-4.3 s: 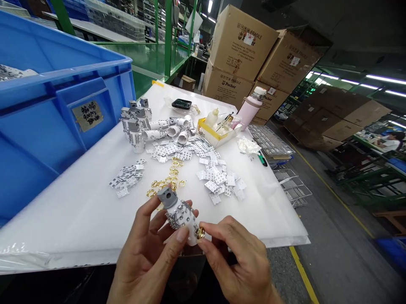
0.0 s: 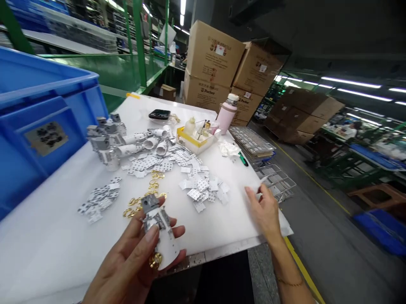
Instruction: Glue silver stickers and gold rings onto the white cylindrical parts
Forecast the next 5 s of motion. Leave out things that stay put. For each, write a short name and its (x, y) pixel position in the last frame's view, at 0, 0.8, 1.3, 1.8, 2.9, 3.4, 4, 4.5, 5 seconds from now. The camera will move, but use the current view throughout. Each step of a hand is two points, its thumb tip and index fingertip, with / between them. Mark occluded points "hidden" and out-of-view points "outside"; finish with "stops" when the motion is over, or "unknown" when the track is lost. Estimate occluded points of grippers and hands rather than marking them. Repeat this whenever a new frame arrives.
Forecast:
white cylindrical part with gray top: (160, 232) (171, 231) (170, 231) (171, 231) (171, 232) (169, 232) (168, 233) (165, 234) (164, 234)
gold ring: (155, 260) (162, 257) (162, 256) (163, 256) (163, 257) (162, 257) (160, 259) hidden hidden
white glue bottle: (252, 193) (236, 215) (224, 214) (220, 215) (220, 223) (225, 232) (221, 237) (225, 230) (212, 226)
left hand: (165, 221)/(159, 204) (169, 219)/(173, 207) (169, 219)/(173, 206) (168, 220)/(173, 207) (169, 220)/(173, 208) (166, 222)/(173, 210) (168, 220)/(173, 210) (162, 223)/(169, 208) (159, 222)/(168, 207)
right hand: (245, 187)/(251, 193) (240, 208)/(229, 211) (224, 206)/(219, 212) (219, 208)/(215, 212) (222, 214)/(216, 216) (230, 227)/(223, 226) (226, 230)/(221, 228) (236, 223)/(226, 221) (224, 219)/(218, 218)

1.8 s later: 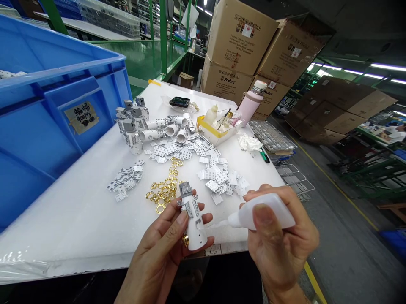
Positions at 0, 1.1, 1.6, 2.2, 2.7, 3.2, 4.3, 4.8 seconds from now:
white glue bottle: (261, 213) (264, 222) (273, 234) (272, 240) (279, 233) (265, 227) (271, 241) (277, 241)
left hand: (191, 207)/(194, 195) (192, 207)/(194, 195) (189, 209)/(195, 198) (192, 208)/(194, 198) (186, 209)/(190, 195) stops
right hand: (256, 204)/(248, 208) (258, 211)/(248, 212) (267, 226)/(257, 224) (264, 230)/(255, 226) (278, 224)/(261, 219) (261, 217)/(251, 215) (265, 228)/(253, 225) (275, 227)/(259, 225)

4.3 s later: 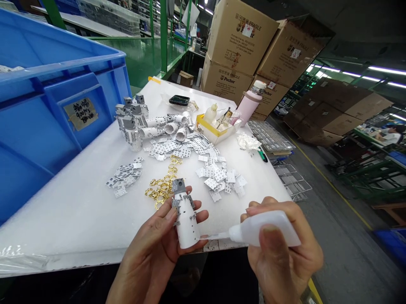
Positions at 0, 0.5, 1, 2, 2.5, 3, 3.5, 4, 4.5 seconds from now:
white cylindrical part with gray top: (185, 215) (184, 215) (155, 210) (179, 212) (187, 228) (186, 228) (183, 218) (172, 216) (161, 214)
white glue bottle: (265, 230) (268, 228) (282, 185) (270, 185) stops
silver patterned sticker panel: hidden hidden hidden (215, 186) (191, 230) (189, 239) (189, 235) hidden hidden
left hand: (180, 207)/(188, 195) (183, 206)/(189, 191) (146, 205)/(153, 190) (175, 206)/(179, 194) (183, 225)/(185, 208) (187, 219)/(192, 209) (190, 226)/(191, 205) unknown
right hand: (261, 221)/(250, 219) (271, 220)/(255, 219) (270, 184)/(273, 181) (224, 187)/(217, 187) (212, 232)/(193, 224) (220, 259)/(191, 235) (215, 261)/(188, 247) (187, 155)/(187, 155) (191, 151)/(188, 155)

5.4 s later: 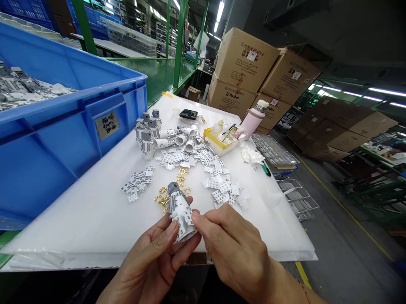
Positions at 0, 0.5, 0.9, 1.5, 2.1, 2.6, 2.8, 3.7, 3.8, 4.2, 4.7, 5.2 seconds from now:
white cylindrical part with gray top: (180, 213) (183, 215) (183, 216) (183, 220) (200, 201) hidden hidden (193, 207) (194, 208) (197, 209) stops
white glue bottle: (275, 200) (275, 200) (275, 200) (275, 200) (275, 200) (275, 200) (275, 200) (280, 200) (280, 205) (274, 209) (269, 207) (266, 207)
silver patterned sticker panel: hidden hidden hidden (192, 235) (197, 223) hidden hidden hidden hidden hidden hidden hidden
silver patterned sticker panel: (185, 220) (188, 222) (187, 222) (177, 238) hidden hidden hidden hidden hidden hidden hidden hidden
left hand: (179, 229)/(178, 210) (181, 228)/(180, 212) (182, 227)/(180, 215) (189, 224)/(190, 200) (195, 222)/(183, 222) unknown
right hand: (207, 231)/(191, 218) (213, 228)/(194, 220) (210, 234)/(193, 221) (195, 245)/(199, 224) (196, 230)/(202, 214) (207, 244)/(214, 213) (279, 214)/(276, 206) (283, 196)/(271, 198) (281, 198)/(268, 198) (270, 200)/(260, 206) (260, 197)/(254, 209) (258, 197)/(254, 210)

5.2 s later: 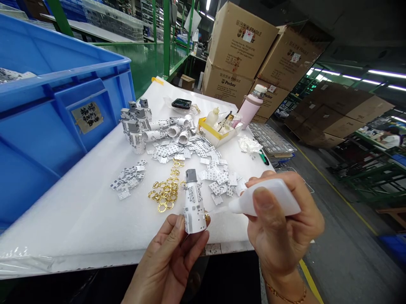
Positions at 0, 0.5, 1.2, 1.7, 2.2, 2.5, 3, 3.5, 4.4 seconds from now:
white cylindrical part with gray top: (194, 203) (193, 203) (194, 203) (191, 202) (171, 212) (102, 216) (79, 225) (116, 208) (170, 196)
gold ring: (207, 217) (206, 217) (206, 215) (205, 215) (185, 224) (126, 224) (107, 231) (137, 214) hidden
white glue bottle: (265, 199) (277, 204) (267, 206) (286, 180) (268, 185) stops
silver patterned sticker panel: hidden hidden hidden hidden hidden hidden hidden (148, 198) (169, 210)
left hand: (186, 218)/(184, 220) (186, 220)/(184, 221) (187, 219)/(184, 221) (184, 221)/(183, 216) (160, 233)/(164, 222) (96, 248)/(104, 218) (66, 269)/(71, 233) (107, 239)/(113, 214) (162, 220)/(168, 205)
right hand: (256, 189)/(252, 203) (273, 192)/(260, 201) (257, 197)/(253, 204) (301, 169)/(279, 178) (259, 185)/(269, 182) (232, 185)/(231, 185) (123, 200)/(123, 198) (150, 199)/(148, 202) (183, 211)/(169, 209)

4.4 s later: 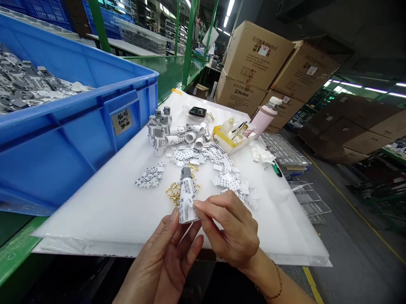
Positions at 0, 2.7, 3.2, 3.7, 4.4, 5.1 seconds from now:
white glue bottle: (282, 196) (282, 196) (282, 196) (282, 196) (282, 196) (293, 209)
white cylindrical part with gray top: hidden hidden hidden hidden (201, 141) (213, 218)

